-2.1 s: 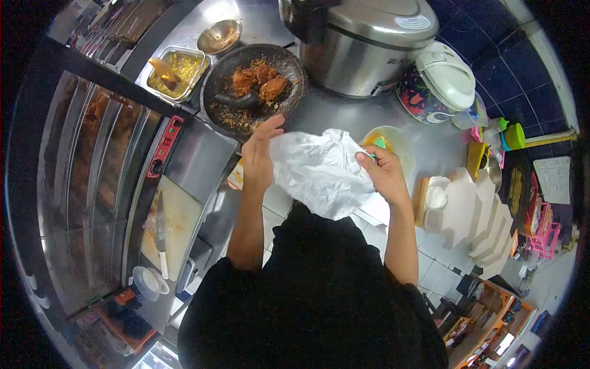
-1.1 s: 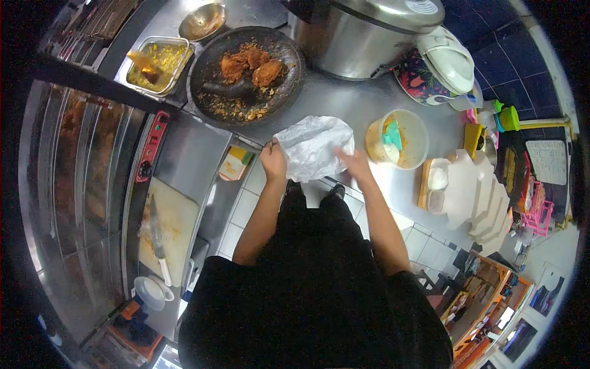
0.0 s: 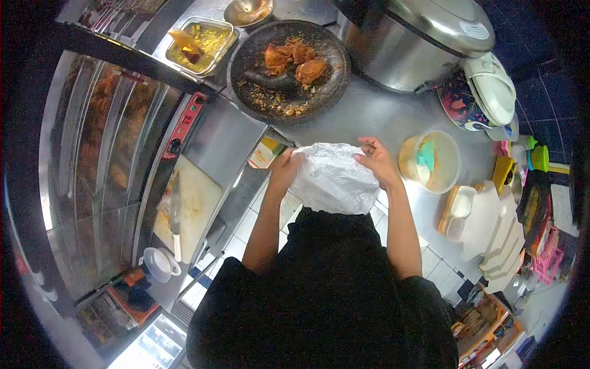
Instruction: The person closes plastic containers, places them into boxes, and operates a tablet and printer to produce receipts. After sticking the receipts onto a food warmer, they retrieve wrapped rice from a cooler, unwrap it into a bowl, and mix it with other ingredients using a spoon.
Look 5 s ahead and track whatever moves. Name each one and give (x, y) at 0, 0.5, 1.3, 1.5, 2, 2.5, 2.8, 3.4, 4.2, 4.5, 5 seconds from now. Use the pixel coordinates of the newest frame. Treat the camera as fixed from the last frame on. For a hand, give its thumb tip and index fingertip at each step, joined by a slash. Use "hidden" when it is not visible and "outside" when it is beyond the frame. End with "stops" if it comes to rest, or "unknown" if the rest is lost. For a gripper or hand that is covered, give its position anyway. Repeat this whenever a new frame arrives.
white plastic bag: (334, 177) (340, 170) (344, 160) (344, 152) (366, 134) (359, 134) (359, 135) (357, 136) (361, 132) (376, 134) (365, 156)
translucent plastic mixing bowl: (430, 161) (430, 161) (430, 161) (430, 161) (430, 161) (430, 161) (430, 161) (430, 161) (432, 162) (444, 171) (435, 171)
left hand: (303, 153)/(303, 153) (309, 136)/(313, 141) (308, 142)/(306, 147) (316, 136)/(312, 145) (360, 154)/(348, 152) (323, 143)/(324, 145) (327, 141)/(323, 144) (368, 177)/(375, 169) (390, 157)/(393, 151) (391, 168)/(392, 162) (430, 158)/(428, 149)
right hand: (354, 157)/(358, 140) (365, 162)/(365, 153) (378, 121)/(379, 122) (386, 127)/(391, 123) (371, 175)/(373, 169) (371, 171)/(378, 159) (371, 172)/(377, 160) (398, 181)/(403, 173) (423, 192)/(426, 191) (444, 187)/(454, 174) (441, 190)/(448, 179)

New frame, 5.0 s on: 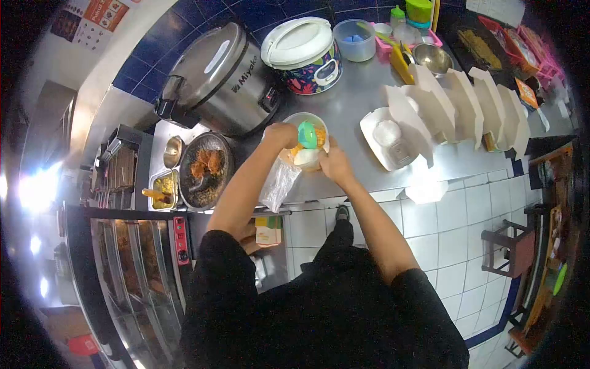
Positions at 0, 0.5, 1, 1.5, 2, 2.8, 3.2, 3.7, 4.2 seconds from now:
green plastic scoop: (306, 135) (306, 161) (293, 137) (297, 131) (301, 138) (308, 149) (298, 143) (292, 133) (289, 134)
left hand: (288, 140)/(289, 136) (290, 156)/(291, 153) (273, 137)/(272, 138) (279, 134)/(278, 134) (279, 134)/(278, 135) (285, 144)/(284, 143) (277, 138)/(278, 138) (271, 135)/(272, 135) (268, 136)/(272, 131)
right hand: (321, 147)/(328, 133) (313, 150)/(323, 137) (313, 146)/(324, 133) (313, 146)/(325, 133) (312, 148)/(323, 134) (308, 145)/(321, 132) (350, 139)/(356, 130) (352, 151)/(354, 148) (329, 169)/(327, 168)

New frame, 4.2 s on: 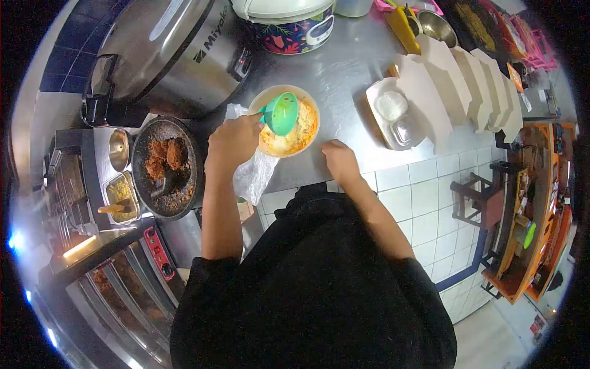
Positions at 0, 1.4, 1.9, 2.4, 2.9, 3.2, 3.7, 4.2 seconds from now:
green plastic scoop: (281, 113) (274, 121) (286, 121) (286, 138) stops
left hand: (259, 124)/(259, 114) (258, 123)/(255, 124) (282, 119)/(277, 107) (523, 175)/(515, 182) (542, 153)/(534, 146) (538, 119)/(531, 112) (544, 105)/(538, 101) (545, 92)/(542, 91)
right hand: (330, 151)/(326, 149) (326, 84)/(327, 82) (380, 179)/(375, 159) (507, 197)/(520, 181) (538, 152)/(538, 150) (552, 86)/(550, 86) (532, 42)/(531, 40) unknown

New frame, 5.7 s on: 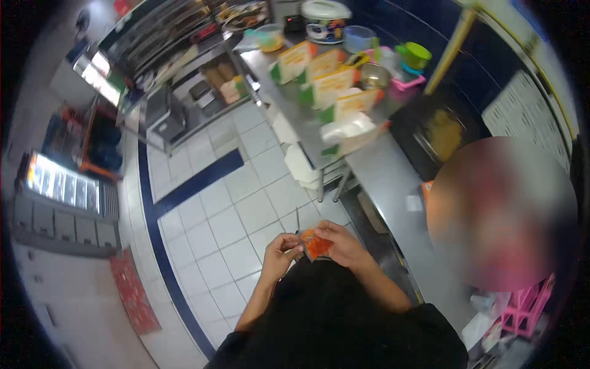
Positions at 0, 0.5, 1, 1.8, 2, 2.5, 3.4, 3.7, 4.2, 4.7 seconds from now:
clear packet of orange-red sauce: (315, 244) (245, 142) (219, 81) (209, 56) (211, 48) (219, 36) (244, 36) (262, 28) (270, 36) (270, 35)
black-handled scissors: (298, 232) (220, 180) (209, 105) (199, 66) (201, 56) (211, 39) (234, 24) (240, 21) stops
left hand: (301, 245)/(298, 235) (221, 171)/(219, 163) (208, 99)/(207, 98) (196, 62)/(199, 61) (200, 51)/(202, 50) (210, 34)/(213, 36) (244, 9)/(244, 10) (261, 30)/(266, 30) (255, 24)/(260, 26) (258, 32)/(261, 35)
right hand: (322, 228)/(317, 228) (240, 140)/(242, 130) (208, 83)/(214, 77) (200, 56)/(208, 50) (203, 47)/(209, 43) (213, 35)/(218, 33) (246, 30)/(246, 29) (263, 20)/(262, 24) (271, 27)/(273, 32) (275, 34)/(274, 38)

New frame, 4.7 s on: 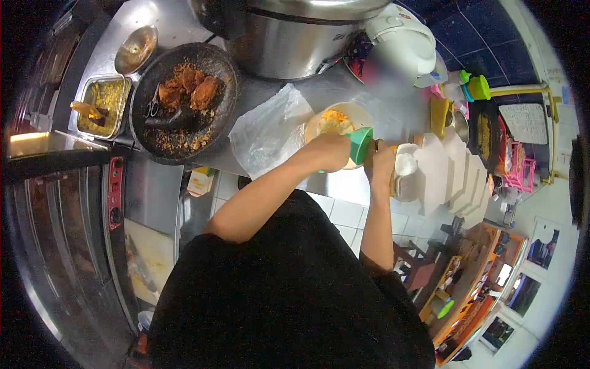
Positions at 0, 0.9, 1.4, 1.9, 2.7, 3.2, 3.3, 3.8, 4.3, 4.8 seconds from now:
green plastic scoop: (359, 145) (339, 118) (266, 120) (173, 165) (347, 129) (355, 138) (348, 154) (355, 134) (350, 141) (341, 138)
clear packet of orange-red sauce: (362, 145) (362, 145) (352, 129) (170, 74) (188, 75) stops
left hand: (340, 153)/(338, 150) (322, 136)/(317, 128) (244, 157)/(258, 145) (164, 197)/(173, 188) (343, 126)/(348, 119) (353, 143)/(351, 134) (350, 147)/(344, 140) (356, 136)/(350, 134) (354, 132)/(353, 127) (342, 133)/(337, 130)
right hand: (372, 138)/(372, 146) (373, 146)/(373, 144) (354, 139)/(359, 136) (178, 73)/(184, 74) (367, 155)/(379, 142) (377, 152)/(386, 140) (377, 152)/(386, 140) (376, 151)/(386, 139) (374, 151)/(385, 138) (377, 146)/(386, 134)

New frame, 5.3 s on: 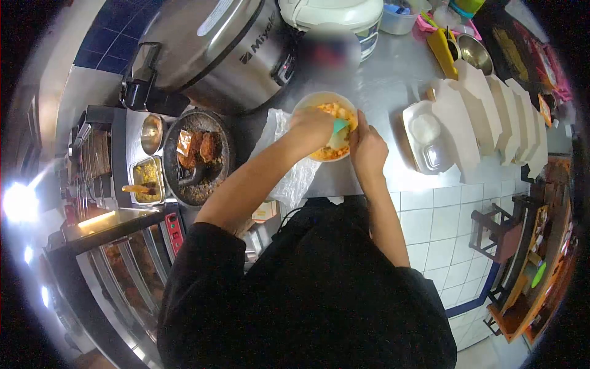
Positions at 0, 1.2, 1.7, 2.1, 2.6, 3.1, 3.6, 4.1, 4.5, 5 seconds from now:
translucent plastic mixing bowl: (324, 126) (324, 126) (325, 128) (322, 128) (322, 128) (321, 124) (318, 119) stops
green plastic scoop: (339, 125) (333, 143) (335, 124) (332, 141) (327, 132) (322, 112) (321, 120) (296, 138) (299, 135) (324, 116)
white round cooler lid: (332, 11) (332, 11) (332, 11) (332, 11) (332, 11) (332, 11) (332, 11) outside outside outside
left hand: (319, 128)/(318, 127) (316, 136)/(314, 135) (319, 121)/(315, 121) (315, 127)/(312, 126) (312, 124)/(308, 126) (310, 125)/(306, 126) (306, 129)/(312, 110) (277, 162)/(277, 137) (285, 163)/(275, 144) (308, 120)/(304, 116)
right hand: (355, 129)/(360, 109) (356, 125)/(359, 106) (355, 127)/(358, 106) (355, 127)/(357, 106) (353, 127)/(355, 108) (351, 125)/(355, 106) (349, 111)/(353, 95) outside outside (335, 77)/(349, 71)

